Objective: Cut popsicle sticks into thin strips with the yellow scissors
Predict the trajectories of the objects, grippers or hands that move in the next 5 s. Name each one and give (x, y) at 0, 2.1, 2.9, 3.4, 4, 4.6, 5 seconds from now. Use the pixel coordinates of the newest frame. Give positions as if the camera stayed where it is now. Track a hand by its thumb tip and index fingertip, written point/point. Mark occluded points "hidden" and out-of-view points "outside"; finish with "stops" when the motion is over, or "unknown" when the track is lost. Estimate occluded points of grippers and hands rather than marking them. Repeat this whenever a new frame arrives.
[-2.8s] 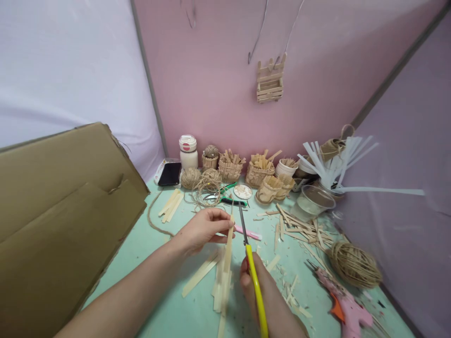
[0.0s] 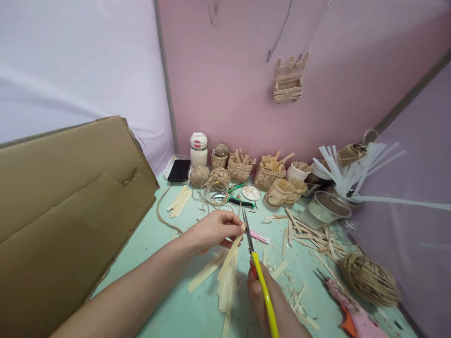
yellow-handled scissors: hidden hidden (243, 279) (257, 259) (257, 258) (259, 256) (280, 255)
wooden popsicle stick: (230, 256) (219, 224) (207, 230) (218, 212) (183, 202) (182, 203) hidden
left hand: (246, 231)/(243, 231) (227, 231)/(225, 219) (215, 242)/(217, 222) (222, 221)/(221, 212) (196, 188)/(191, 184) (183, 180)/(182, 181) (223, 236)/(222, 234)

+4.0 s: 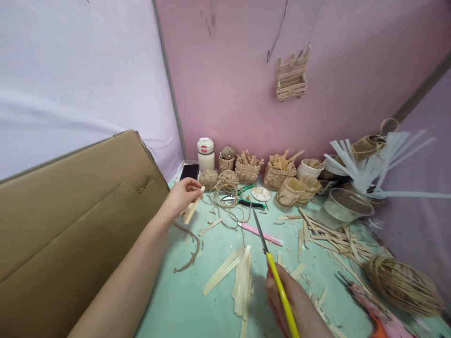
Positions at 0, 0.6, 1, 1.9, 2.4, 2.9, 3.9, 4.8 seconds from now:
yellow-handled scissors: (271, 260) (272, 258) (295, 257) (287, 258) (309, 254) (316, 255) (269, 263) (270, 262)
wooden popsicle stick: hidden hidden hidden hidden (254, 285) (257, 290) (249, 250) (252, 255)
left hand: (206, 192)/(201, 188) (192, 184)/(192, 185) (235, 238)/(234, 237) (243, 251)/(241, 258) (262, 265)/(258, 272) (272, 273)/(270, 276) (258, 230)/(255, 233) (258, 239)/(257, 239)
right hand: (260, 274)/(268, 289) (262, 271)/(267, 286) (281, 261)/(281, 281) (271, 266)/(275, 281) (274, 255)/(288, 268) (275, 257)/(293, 270) (265, 283)/(259, 287) (261, 282)/(260, 287)

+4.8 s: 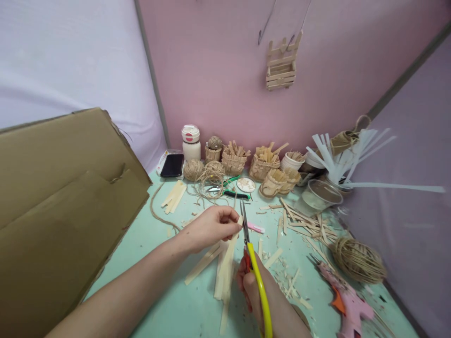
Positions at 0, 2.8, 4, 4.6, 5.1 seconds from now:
yellow-handled scissors: (251, 250) (245, 258) (250, 252) (300, 249) (294, 244)
wooden popsicle stick: (233, 244) (210, 211) (206, 211) (225, 257) (232, 262)
left hand: (240, 229)/(240, 229) (222, 225)/(221, 213) (216, 223)/(217, 213) (249, 252)/(245, 251) (251, 259)/(248, 257)
right hand: (241, 269)/(240, 273) (244, 272)/(240, 260) (243, 268)/(247, 279) (256, 249)/(275, 259) (255, 245)/(272, 255)

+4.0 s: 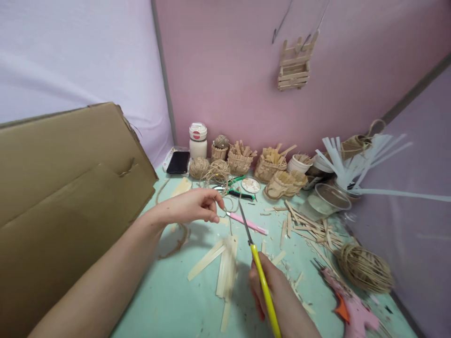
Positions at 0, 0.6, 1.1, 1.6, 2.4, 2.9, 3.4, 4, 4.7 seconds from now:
yellow-handled scissors: (254, 252) (307, 252) (301, 247) (283, 248) (255, 249) stops
wooden popsicle stick: (213, 208) (230, 255) (237, 260) (238, 244) (241, 247) (241, 248) (240, 248) (227, 239) (226, 241)
left hand: (222, 220)/(223, 211) (255, 252)/(250, 251) (256, 259)/(252, 257) (251, 225)/(247, 225) (251, 225)/(245, 227) (251, 227)/(246, 227) (250, 226)/(245, 228) (244, 224)/(246, 227) (241, 227)/(242, 229)
right hand: (247, 268)/(251, 278) (261, 249)/(280, 260) (261, 245)/(277, 256) unknown

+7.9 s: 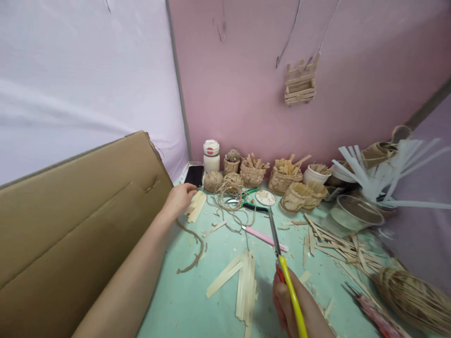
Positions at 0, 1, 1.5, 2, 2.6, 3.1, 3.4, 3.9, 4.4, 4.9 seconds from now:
yellow-handled scissors: (283, 263) (300, 265) (297, 266) (292, 265) (291, 265) (291, 267) (289, 268) stops
wooden popsicle stick: (224, 277) (222, 280) (229, 280) (236, 279) (237, 271) (237, 274) (235, 261) (230, 257) (230, 255) (243, 256)
left hand: (197, 191)/(198, 189) (231, 269)/(232, 271) (238, 253)/(238, 246) (242, 252)/(245, 249) (242, 254)/(250, 248) (235, 273)/(243, 245) (229, 265)/(238, 239) (228, 260)/(232, 235) (227, 259)/(231, 234) (241, 249)/(242, 235)
right hand: (274, 278)/(275, 296) (275, 269)/(283, 287) (272, 272)/(283, 290) (268, 275)/(281, 290) (268, 276)/(281, 292) (267, 276)/(280, 290) (266, 278)/(280, 293) stops

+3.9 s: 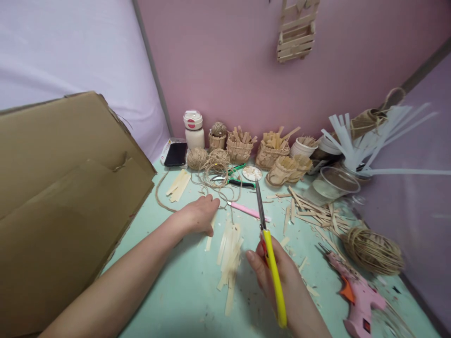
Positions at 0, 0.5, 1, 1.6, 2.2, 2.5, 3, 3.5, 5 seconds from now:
yellow-handled scissors: (267, 238) (265, 238) (266, 238) (272, 235) (281, 231) (289, 231) (278, 233) (257, 238) (257, 239)
wooden popsicle stick: (211, 233) (211, 231) (222, 232) (247, 248) (254, 246) (257, 242) (242, 229) (241, 233) (242, 239)
left hand: (211, 235)/(215, 211) (210, 234)/(215, 211) (223, 224)/(225, 211) (245, 237)/(245, 221) (240, 235)/(239, 224) (263, 223)/(256, 229) (253, 214)/(248, 215) (249, 218)/(248, 216) (251, 221)/(248, 218)
right hand: (245, 250)/(259, 261) (244, 251)/(258, 261) (244, 251)/(259, 262) (250, 249)/(261, 253) (264, 237)/(275, 249) (258, 238)/(269, 242) (259, 243)/(261, 250) (247, 253)/(242, 259) (244, 252)/(238, 256)

